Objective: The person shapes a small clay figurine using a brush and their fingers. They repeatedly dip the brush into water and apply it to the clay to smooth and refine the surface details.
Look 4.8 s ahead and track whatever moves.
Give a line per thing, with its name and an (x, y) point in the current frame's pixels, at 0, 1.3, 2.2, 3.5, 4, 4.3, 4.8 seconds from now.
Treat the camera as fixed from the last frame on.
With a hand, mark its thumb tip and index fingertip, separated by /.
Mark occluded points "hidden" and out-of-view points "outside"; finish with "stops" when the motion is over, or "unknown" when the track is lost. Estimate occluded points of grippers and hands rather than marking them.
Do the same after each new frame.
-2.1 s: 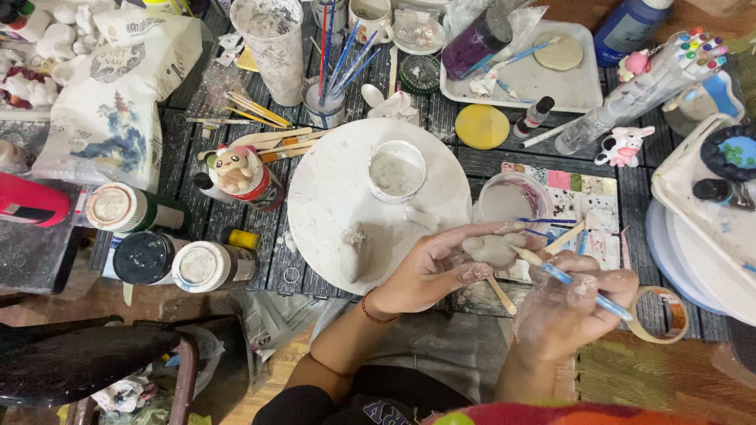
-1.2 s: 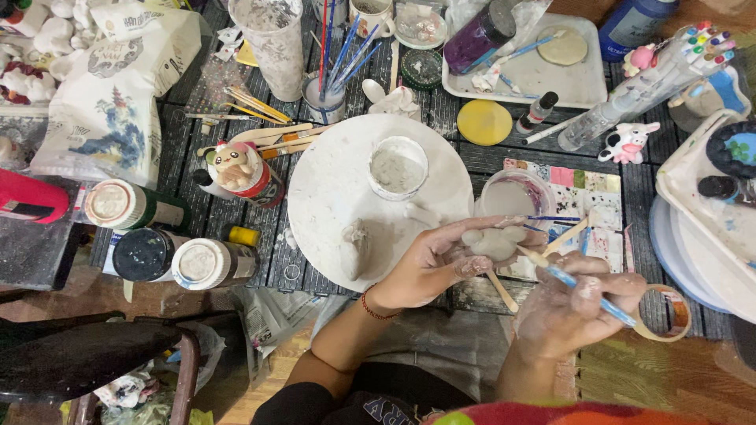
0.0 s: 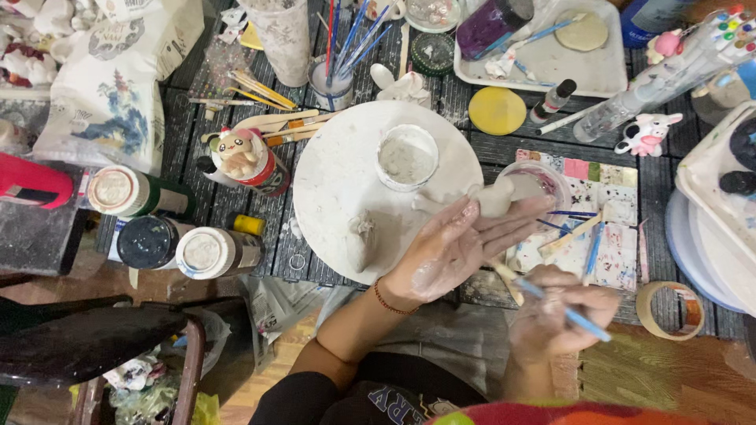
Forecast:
small gray clay figurine: (493, 198) (484, 200) (518, 247) (520, 239) stops
blue-handled paintbrush: (550, 302) (553, 312) (606, 286) (605, 292) (601, 294) (602, 292) (598, 289)
left hand: (474, 199)/(526, 193) (468, 210)/(509, 188) (491, 253)/(528, 233) (499, 251)/(531, 225) (497, 251)/(526, 226) (503, 251)/(527, 228) (498, 250)/(526, 215)
right hand: (552, 289)/(570, 291) (560, 309)/(572, 307) (636, 287)/(643, 264) (618, 295)/(630, 281) (617, 296)/(622, 288) (617, 294)/(624, 287) (611, 288)/(621, 283)

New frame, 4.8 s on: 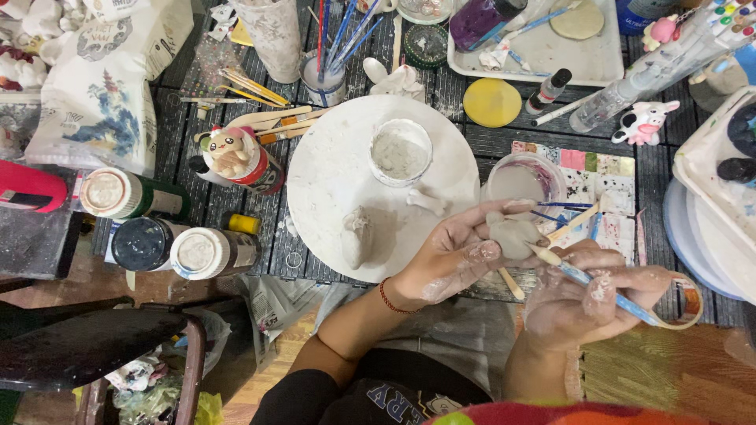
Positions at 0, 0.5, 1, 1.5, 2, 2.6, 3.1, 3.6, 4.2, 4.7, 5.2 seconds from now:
small gray clay figurine: (514, 236) (519, 235) (477, 203) (480, 209) (467, 204) (492, 217) (508, 235) (506, 237) (506, 232) (505, 228) (505, 223)
blue-handled paintbrush: (593, 283) (607, 291) (508, 300) (505, 303) (490, 304) (585, 294) (598, 272) (598, 282) (598, 280) (598, 270) (590, 261)
left hand: (491, 246)/(520, 210) (496, 236)/(531, 223) (458, 219)/(488, 192) (462, 225)/(480, 197) (449, 219)/(475, 188) (467, 228)/(498, 200) (483, 241)/(521, 218) (480, 240)/(520, 222) (483, 238)/(519, 217) (479, 237)/(512, 211) (478, 234)/(515, 201)
right hand: (606, 282)/(617, 277) (624, 289)/(627, 281) (512, 299)/(522, 294) (502, 295)/(517, 295) (477, 298)/(494, 295) (597, 294)/(594, 282) (607, 263)/(614, 264) (608, 273)/(623, 267) (609, 270)/(619, 268) (608, 260)/(618, 264) (604, 254)/(613, 256)

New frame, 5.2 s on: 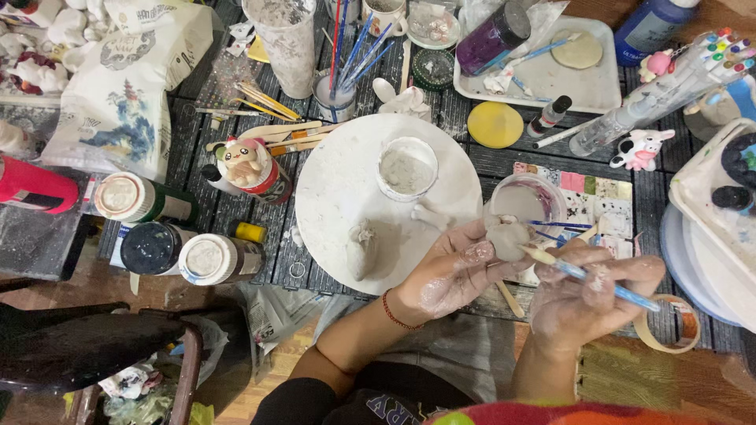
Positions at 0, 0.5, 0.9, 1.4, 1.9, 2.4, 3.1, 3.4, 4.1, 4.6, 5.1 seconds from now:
small gray clay figurine: (507, 238) (499, 232) (494, 223) (488, 222) (492, 224) (493, 226) (495, 230) (497, 231) (469, 208) (416, 183) (375, 169)
blue-handled paintbrush: (588, 277) (591, 269) (579, 257) (568, 257) (575, 260) (573, 260) (574, 268) (575, 267) (581, 248) (486, 267) (475, 254)
left hand: (481, 248)/(516, 218) (477, 244)/(505, 212) (476, 235)/(492, 200) (471, 237)/(484, 199) (472, 235)/(496, 194) (467, 238)/(491, 196) (470, 234)/(500, 210) (469, 234)/(499, 206) (450, 227)/(465, 184) (393, 200)/(406, 142) (351, 192)/(367, 136)
right hand: (601, 271)/(610, 273) (603, 256)/(606, 267) (593, 245)/(602, 252) (578, 253)/(587, 253) (587, 249)/(588, 258) (587, 253)/(592, 256) (575, 266)/(588, 263) (578, 266)/(590, 258) (599, 265)/(593, 244) (504, 270)/(490, 262) (482, 252)/(479, 248)

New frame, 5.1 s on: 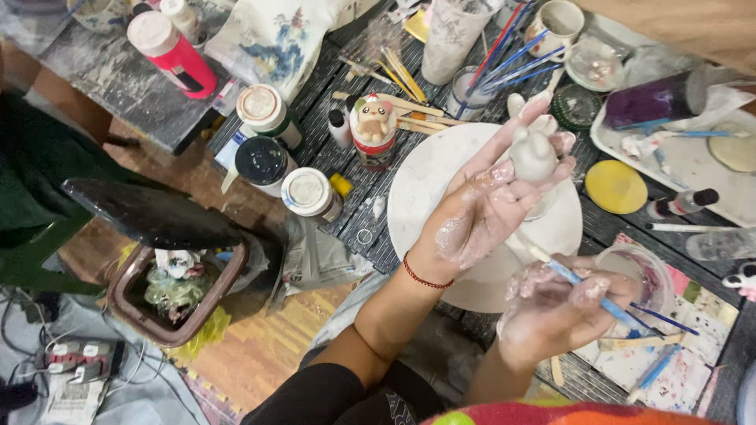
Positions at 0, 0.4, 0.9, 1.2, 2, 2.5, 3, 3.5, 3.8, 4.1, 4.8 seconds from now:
small gray clay figurine: (533, 156) (528, 167) (534, 179) (537, 192) (519, 179) (532, 172) (544, 151) (556, 160) (557, 161) (554, 157) (573, 167)
blue-handled paintbrush: (579, 283) (553, 277) (569, 273) (571, 282) (556, 299) (598, 311) (569, 316) (591, 295) (587, 293) (572, 292) (574, 297)
left hand: (506, 166)/(533, 122) (499, 186)/(528, 128) (505, 199)/(543, 134) (503, 210)/(546, 144) (485, 201)/(530, 146) (490, 195)/(534, 148) (503, 176)/(542, 159) (524, 182)/(554, 155) (522, 179)/(555, 136) (524, 181)/(547, 131) (535, 191)/(556, 139)
right hand: (592, 284)/(582, 280) (563, 262)/(557, 268) (584, 265)/(572, 269) (586, 278)/(575, 278) (550, 300)/(572, 283) (595, 312)/(618, 298) (556, 300)/(572, 293) (574, 275)/(590, 279) (573, 273)/(585, 279) (559, 274)/(577, 281) (570, 279)/(580, 285)

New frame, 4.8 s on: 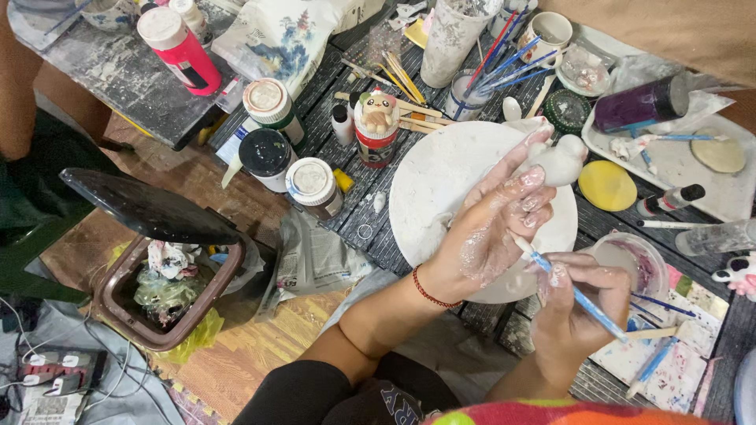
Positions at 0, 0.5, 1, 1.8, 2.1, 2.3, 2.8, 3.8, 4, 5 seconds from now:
small gray clay figurine: (558, 162) (574, 170) (575, 206) (596, 239) (593, 236) (595, 238) (597, 241) (595, 242) (595, 242) (590, 247)
blue-handled paintbrush: (567, 287) (581, 283) (669, 302) (674, 315) (683, 325) (675, 313) (682, 321) (686, 310) (674, 306) (676, 316)
left hand: (526, 182)/(541, 139) (541, 189)/(563, 146) (544, 214)/(579, 176) (553, 235)/(600, 221) (552, 231)/(601, 215) (561, 239)/(600, 212) (562, 241)/(604, 212) (563, 245)/(599, 213) (562, 245)/(598, 213) (558, 255)/(576, 199)
right hand: (562, 269)/(572, 276) (578, 269)/(587, 279) (679, 296)/(670, 294) (663, 294)/(677, 305) (670, 308)/(690, 308) (657, 298)/(680, 302) (679, 308)/(695, 303) (692, 301)/(696, 295) (672, 298)/(684, 294) (676, 301)/(689, 301)

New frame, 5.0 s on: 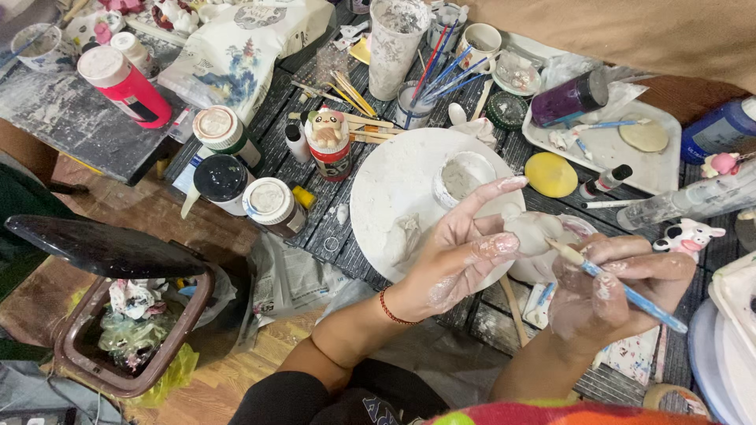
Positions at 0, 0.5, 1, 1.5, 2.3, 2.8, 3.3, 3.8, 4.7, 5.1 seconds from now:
left hand: (503, 242)/(515, 189) (502, 247)/(517, 187) (500, 249)/(513, 188) (502, 247)/(522, 192) (504, 248)/(507, 183) (506, 248)/(506, 182) (505, 248)/(509, 182) (506, 249)/(506, 181) stops
right hand: (612, 270)/(626, 270) (605, 276)/(617, 274) (608, 278)/(620, 273) (614, 273)/(625, 269) (611, 276)/(625, 275) (613, 277)/(627, 279) (606, 278)/(622, 274) (608, 278)/(620, 280) (618, 275)/(634, 281) (610, 277)/(629, 285)

